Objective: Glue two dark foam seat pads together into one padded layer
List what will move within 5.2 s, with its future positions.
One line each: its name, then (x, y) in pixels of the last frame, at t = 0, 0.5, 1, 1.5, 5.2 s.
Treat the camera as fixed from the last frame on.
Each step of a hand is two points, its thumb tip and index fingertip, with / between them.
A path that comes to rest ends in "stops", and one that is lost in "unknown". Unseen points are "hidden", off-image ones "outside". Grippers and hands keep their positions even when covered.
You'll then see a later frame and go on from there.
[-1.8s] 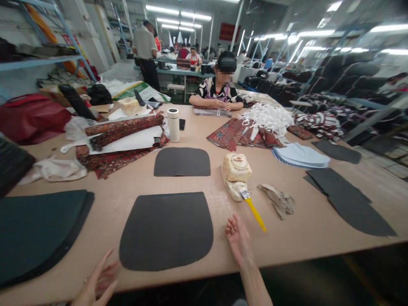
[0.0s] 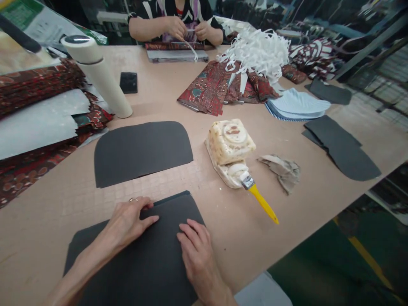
large dark foam seat pad: (137, 259) (141, 249) (144, 244) (141, 246) (153, 265)
left hand: (159, 214)/(155, 207) (182, 199)/(181, 200) (183, 197)/(182, 199) (181, 198)/(182, 200) (50, 296)/(58, 277)
right hand: (189, 245)/(176, 237) (195, 241)/(182, 237) (195, 237)/(184, 234) (194, 237)/(183, 234) (180, 258)/(177, 250)

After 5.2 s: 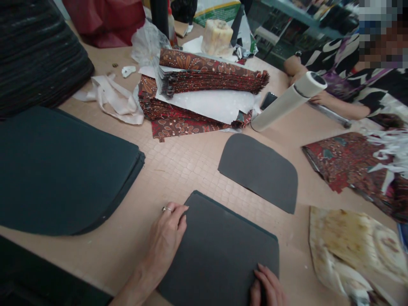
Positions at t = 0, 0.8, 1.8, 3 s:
left hand: (180, 216)/(188, 208) (179, 215)/(190, 206) (200, 217)/(207, 202) (198, 228)/(197, 202)
right hand: (257, 284)/(256, 275) (257, 285)/(255, 276) (207, 235)/(223, 213) (256, 255)/(268, 234)

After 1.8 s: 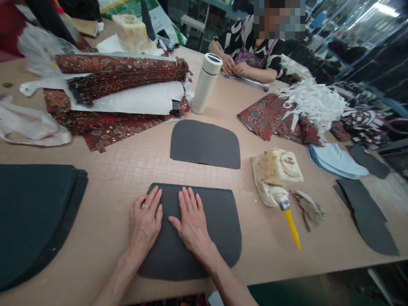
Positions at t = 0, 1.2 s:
left hand: (159, 205)/(162, 190) (154, 214)/(145, 194)
right hand: (171, 217)/(180, 193) (213, 212)/(222, 193)

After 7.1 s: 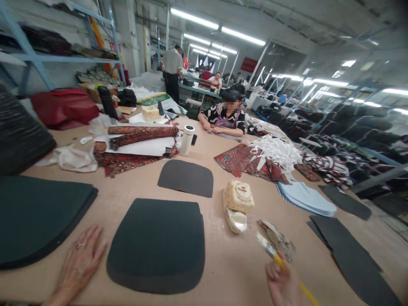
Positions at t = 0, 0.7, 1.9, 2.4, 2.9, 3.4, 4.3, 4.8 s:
yellow-handled glue brush: (284, 266) (218, 188) (169, 170) (170, 162) (177, 156) (191, 158) (217, 166) (218, 175)
left hand: (102, 242)/(103, 229) (182, 196)/(186, 187) (186, 201)/(185, 189) (186, 199)/(184, 187) (183, 199)/(184, 189) (181, 199)/(184, 188) stops
right hand: (282, 258)/(276, 253) (217, 184)/(215, 184) (163, 171)/(164, 172) (165, 162)/(166, 163) (172, 155)/(174, 157) (187, 155)/(189, 159) (213, 163)/(214, 164) (214, 172)/(214, 173)

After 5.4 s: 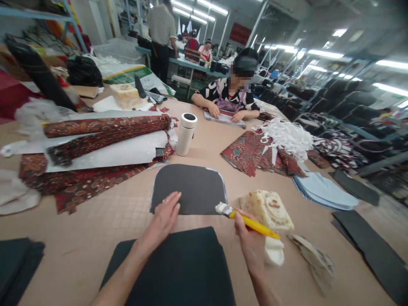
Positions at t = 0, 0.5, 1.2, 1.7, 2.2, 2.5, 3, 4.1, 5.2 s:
yellow-handled glue brush: (246, 222) (176, 210) (248, 214) (256, 225) outside outside outside (132, 267) (143, 263)
small dark gray foam pad: (189, 189) (189, 189) (189, 189) (189, 191) (194, 183) (187, 236) (173, 305) outside outside
left hand: (177, 207)/(180, 196) (145, 205)/(155, 189) (148, 204)/(157, 188) (176, 212)/(181, 197) (185, 200)/(189, 200) (183, 267)/(187, 267) outside outside outside/(146, 289)
right hand: (237, 215)/(234, 213) (167, 206)/(168, 210) (240, 208)/(240, 217) (246, 215)/(242, 217) (344, 296)/(326, 287) outside outside (113, 274)/(122, 257) (126, 262)/(135, 258)

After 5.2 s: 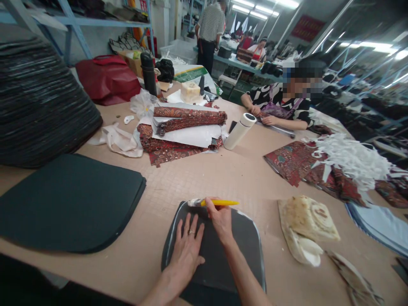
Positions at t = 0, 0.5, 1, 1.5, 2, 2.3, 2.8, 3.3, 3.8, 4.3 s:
yellow-handled glue brush: (213, 203) (223, 200) (254, 212) (269, 220) (248, 210) (202, 201) (218, 200) (235, 221) (194, 267) (187, 252)
left hand: (197, 263)/(203, 224) (197, 261)/(203, 223) (198, 257)/(203, 224) (197, 253)/(203, 223) (196, 257)/(203, 224) (197, 262)/(202, 225) (201, 261)/(202, 225) (210, 283)/(215, 252) (209, 301)/(209, 271) (206, 295)/(208, 269)
right hand: (205, 197)/(205, 200) (218, 194)/(214, 201) (247, 204)/(244, 217) (261, 209)/(257, 222) (241, 202)/(237, 211) (197, 196)/(196, 200) (213, 194)/(212, 204) (225, 216)/(223, 215) (181, 273)/(180, 267) (177, 255)/(177, 251)

